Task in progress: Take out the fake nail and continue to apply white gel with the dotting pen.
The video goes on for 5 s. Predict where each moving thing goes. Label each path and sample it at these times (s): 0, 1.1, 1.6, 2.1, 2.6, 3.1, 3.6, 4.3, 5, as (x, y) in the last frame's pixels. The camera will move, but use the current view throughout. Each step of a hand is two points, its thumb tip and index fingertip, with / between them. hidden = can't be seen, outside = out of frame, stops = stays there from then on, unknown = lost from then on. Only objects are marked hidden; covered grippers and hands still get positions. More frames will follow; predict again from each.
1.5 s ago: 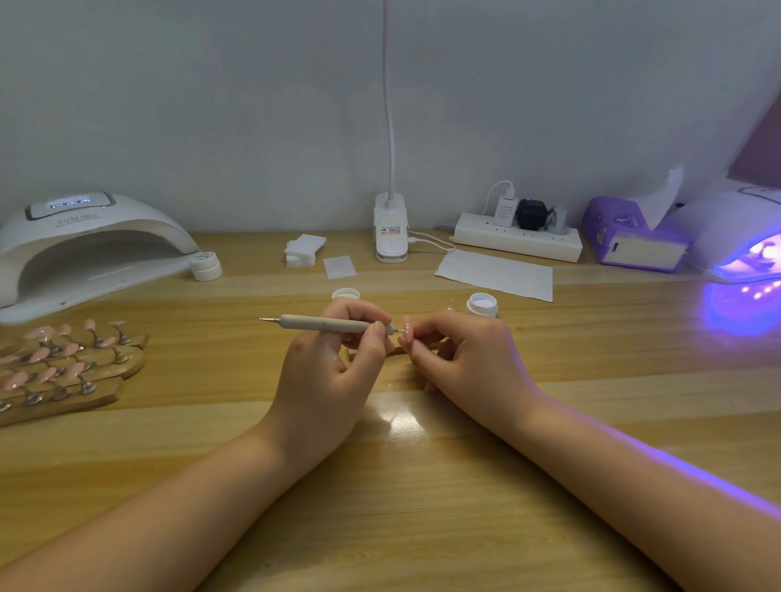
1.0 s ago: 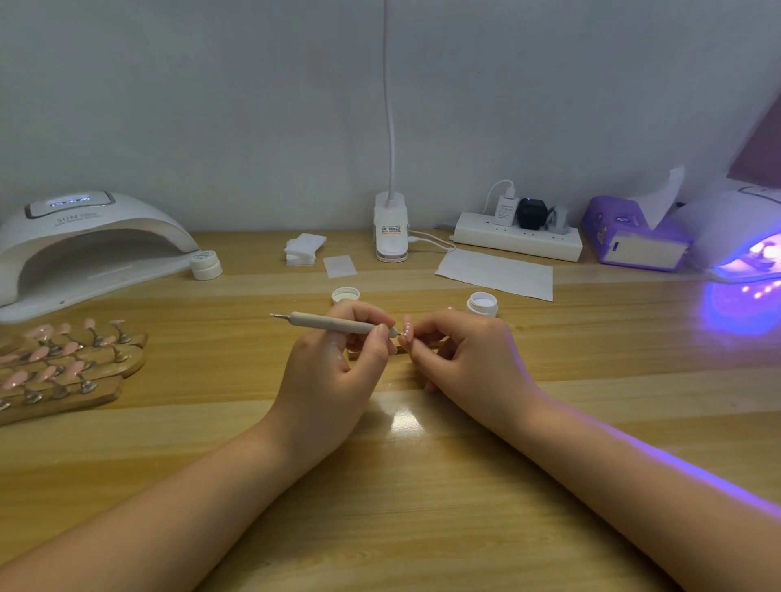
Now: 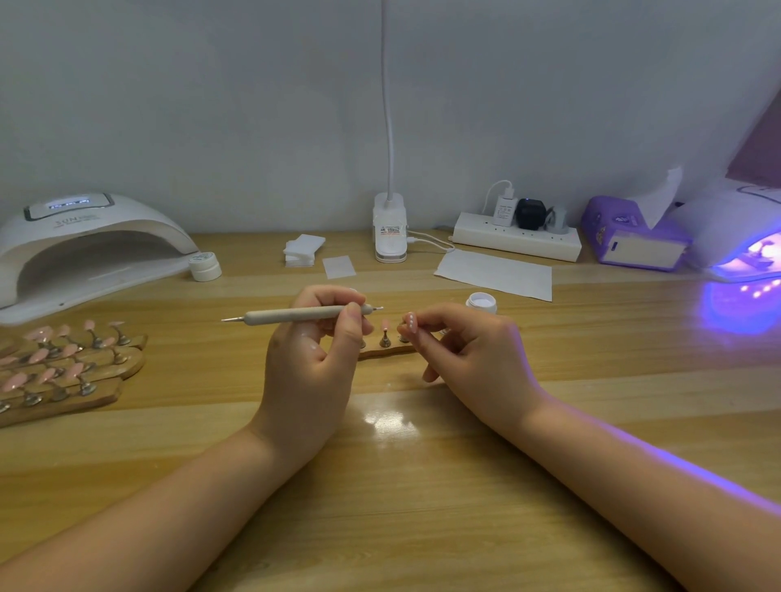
dotting pen: (303, 314) (310, 316) (312, 317) (311, 316) (309, 309) (315, 260) (324, 253) (322, 255) (309, 248)
open white gel jar: (481, 303) (481, 303) (481, 303) (481, 303) (483, 307) (429, 287) (413, 304) (409, 306) (404, 301)
pink fake nail on metal stand: (412, 323) (429, 322) stops
left hand: (354, 304)/(365, 299) (361, 308)/(372, 304) (365, 310)/(373, 304) (360, 311)/(371, 305) (363, 299)/(368, 301) (380, 264)/(383, 263) (383, 273)/(380, 270) (382, 267)/(382, 269) (349, 238)/(361, 276)
right hand: (410, 326)/(401, 318) (431, 322)/(424, 318) (431, 325)/(433, 338) (485, 294)/(508, 272) (470, 312)/(502, 262) (416, 314)/(432, 267) (403, 336)/(414, 289) (397, 336)/(410, 291) (390, 331)/(406, 283)

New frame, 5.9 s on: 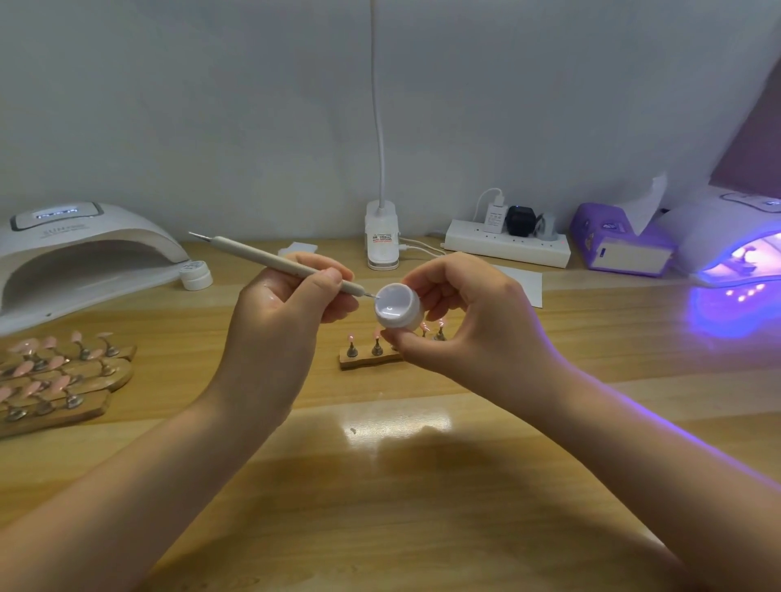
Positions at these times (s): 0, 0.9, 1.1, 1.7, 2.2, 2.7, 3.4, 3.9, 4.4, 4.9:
dotting pen: (287, 266) (295, 271) (283, 279) (278, 303) (290, 308) (297, 314) (298, 312) (296, 290) (315, 304) (317, 305)
open white gel jar: (398, 306) (449, 284) (467, 296) (464, 313) stops
left hand: (332, 273)/(350, 277) (313, 249)/(340, 273) (310, 262)/(337, 283) (309, 290)/(327, 307) (322, 296)/(341, 307) (332, 303)/(348, 311) (333, 302)/(351, 316) (355, 290)/(362, 295) (367, 304)/(376, 304) (370, 308)/(377, 305)
right hand: (383, 336)/(399, 288) (428, 303)/(458, 270) (451, 306)/(484, 261) (464, 298)/(479, 273) (403, 348)/(401, 343) (391, 336)/(390, 334) (401, 340)/(393, 340) (392, 344)/(385, 341) (396, 343)/(386, 336) (396, 342)/(386, 332)

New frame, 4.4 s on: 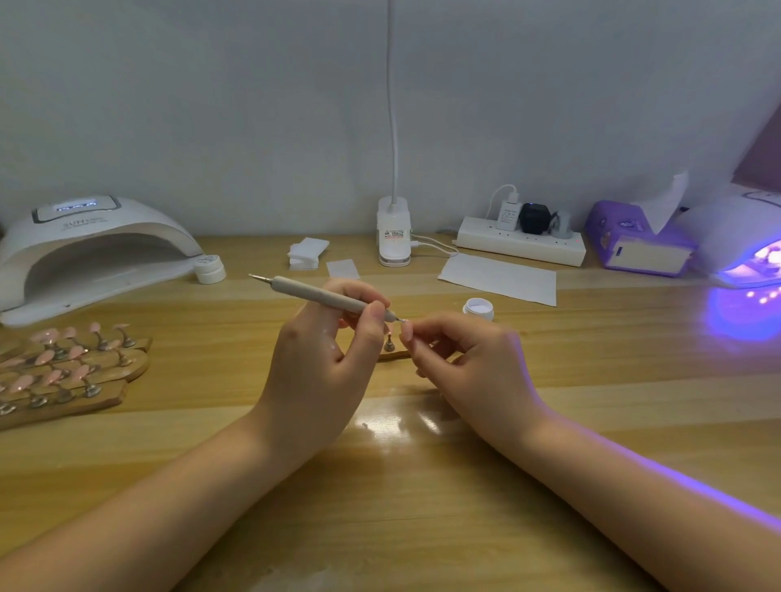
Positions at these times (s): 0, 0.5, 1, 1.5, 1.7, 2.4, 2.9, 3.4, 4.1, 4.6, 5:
dotting pen: (330, 298) (331, 299) (334, 300) (328, 298) (316, 293) (331, 300) (314, 296) (290, 285) (295, 290) stops
left hand: (382, 299)/(391, 299) (385, 303)/(391, 300) (386, 303)/(392, 302) (382, 297)/(388, 299) (372, 291)/(384, 294) (383, 303)/(389, 302) (371, 293)/(382, 294) (345, 284)/(357, 281) (342, 286)/(353, 285) (351, 293)/(360, 293) (344, 290)/(355, 294)
right hand: (408, 339)/(399, 332) (408, 338)/(399, 328) (406, 339)/(397, 329) (406, 338)/(397, 326) (406, 334)/(399, 329) (407, 338)/(398, 326) (409, 335)/(402, 327) (414, 327)/(407, 315) (407, 334)/(399, 334) (407, 331)/(403, 336) (411, 334)/(424, 352)

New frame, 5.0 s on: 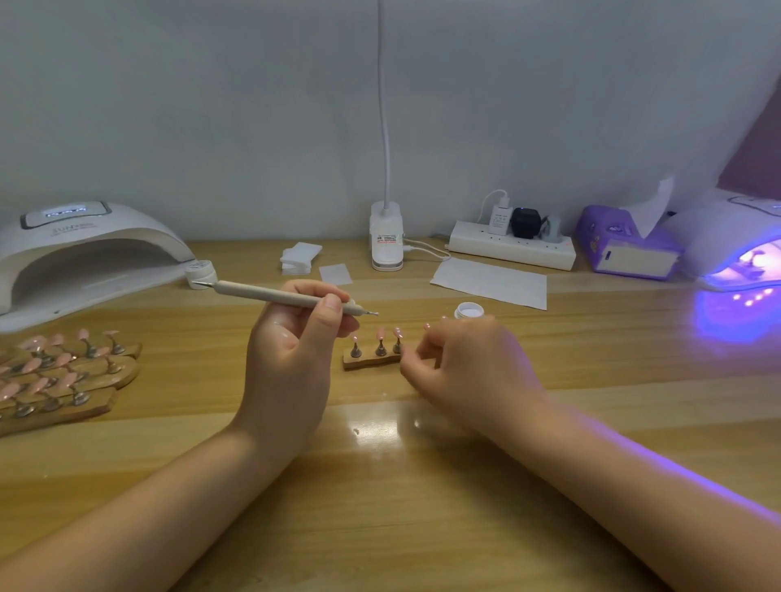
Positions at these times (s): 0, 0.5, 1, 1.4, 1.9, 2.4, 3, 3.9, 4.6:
dotting pen: (287, 298) (288, 298) (296, 270) (312, 263) (316, 266) (276, 224) (291, 251) (282, 271) (284, 272)
open white gel jar: (469, 312) (469, 317) (441, 288) (392, 311) (388, 316) (386, 315) (404, 301) (476, 312) (476, 312)
left hand: (335, 295)/(346, 300) (341, 295)/(349, 297) (350, 271)/(363, 274) (360, 277)/(368, 285) (362, 280)/(370, 291) (327, 216)/(344, 240) (314, 221)/(338, 261) (322, 265)/(343, 263) (323, 266)/(343, 263)
right hand: (402, 339)/(415, 356) (462, 334)/(484, 262) (431, 309)/(454, 222) (385, 339)/(396, 235) (378, 343)/(392, 237) (376, 343)/(397, 235) (389, 326)/(430, 229) (465, 303)/(475, 276) (397, 335)/(395, 333)

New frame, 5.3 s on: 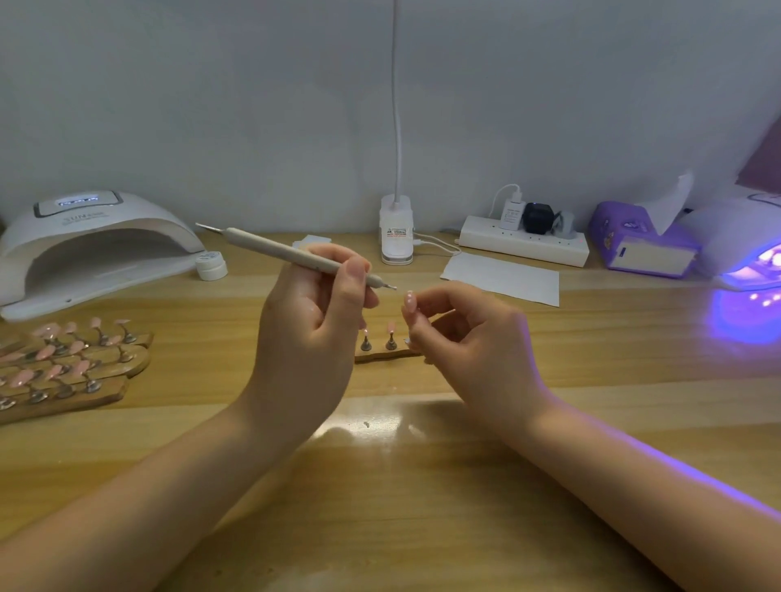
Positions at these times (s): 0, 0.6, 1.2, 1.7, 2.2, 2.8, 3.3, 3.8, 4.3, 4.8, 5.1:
dotting pen: (299, 256) (308, 272) (310, 271) (313, 273) (313, 273) (245, 224) (310, 266) (314, 269) (312, 267) (294, 261) (272, 264)
left hand: (356, 256)/(366, 265) (371, 278)/(381, 282) (372, 279)/(382, 282) (372, 282)/(382, 285) (374, 281)/(384, 283) (327, 225)/(344, 226) (374, 265)/(384, 267) (377, 271)/(387, 272) (379, 274)/(389, 274) (364, 257)/(377, 259) (325, 254)/(342, 256)

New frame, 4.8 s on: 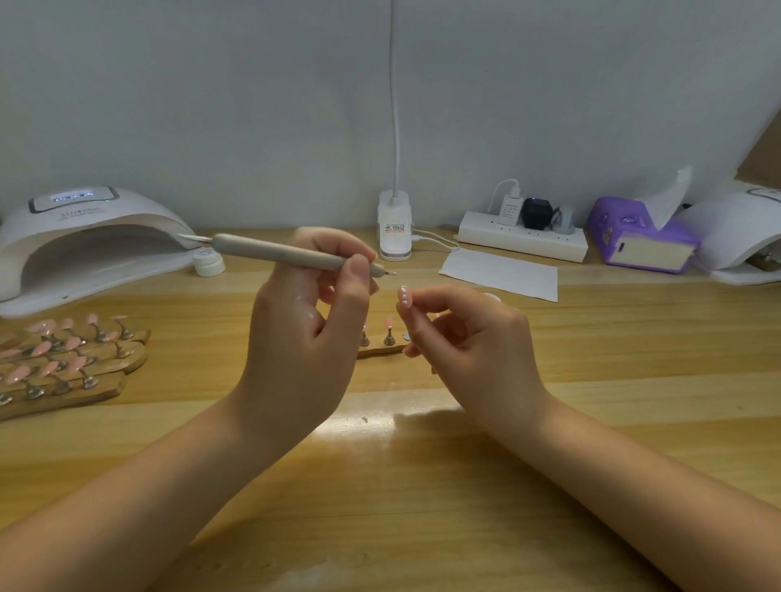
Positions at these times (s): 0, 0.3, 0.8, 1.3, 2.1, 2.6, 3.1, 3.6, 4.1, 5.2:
dotting pen: (290, 255) (269, 259) (304, 300) (312, 302) (327, 304) (326, 303) (304, 283) (317, 283) (318, 283) (300, 297)
pink fake nail on metal stand: (404, 297) (413, 297) (401, 318) (409, 324) (422, 318) stops
pink fake nail on metal stand: (389, 330) (389, 330) (389, 330) (389, 330) (403, 329) (400, 332) (417, 307) (413, 299) (412, 299) (401, 330)
left hand: (361, 251)/(375, 253) (323, 249)/(339, 251) (343, 293)/(355, 294) (350, 299)/(361, 300) (365, 303)/(377, 306) (365, 305)/(377, 307) (355, 280)/(367, 282) (380, 277)/(390, 273) (380, 279)/(390, 273) (349, 292)/(359, 288)
right hand: (404, 305)/(397, 300) (412, 310)/(407, 299) (398, 324)/(393, 323) (408, 322)/(403, 331) (408, 326)/(417, 347) (401, 328)/(394, 333) (411, 316)/(408, 323) (412, 310)/(405, 299) (413, 309)/(405, 300) (406, 323)/(423, 340)

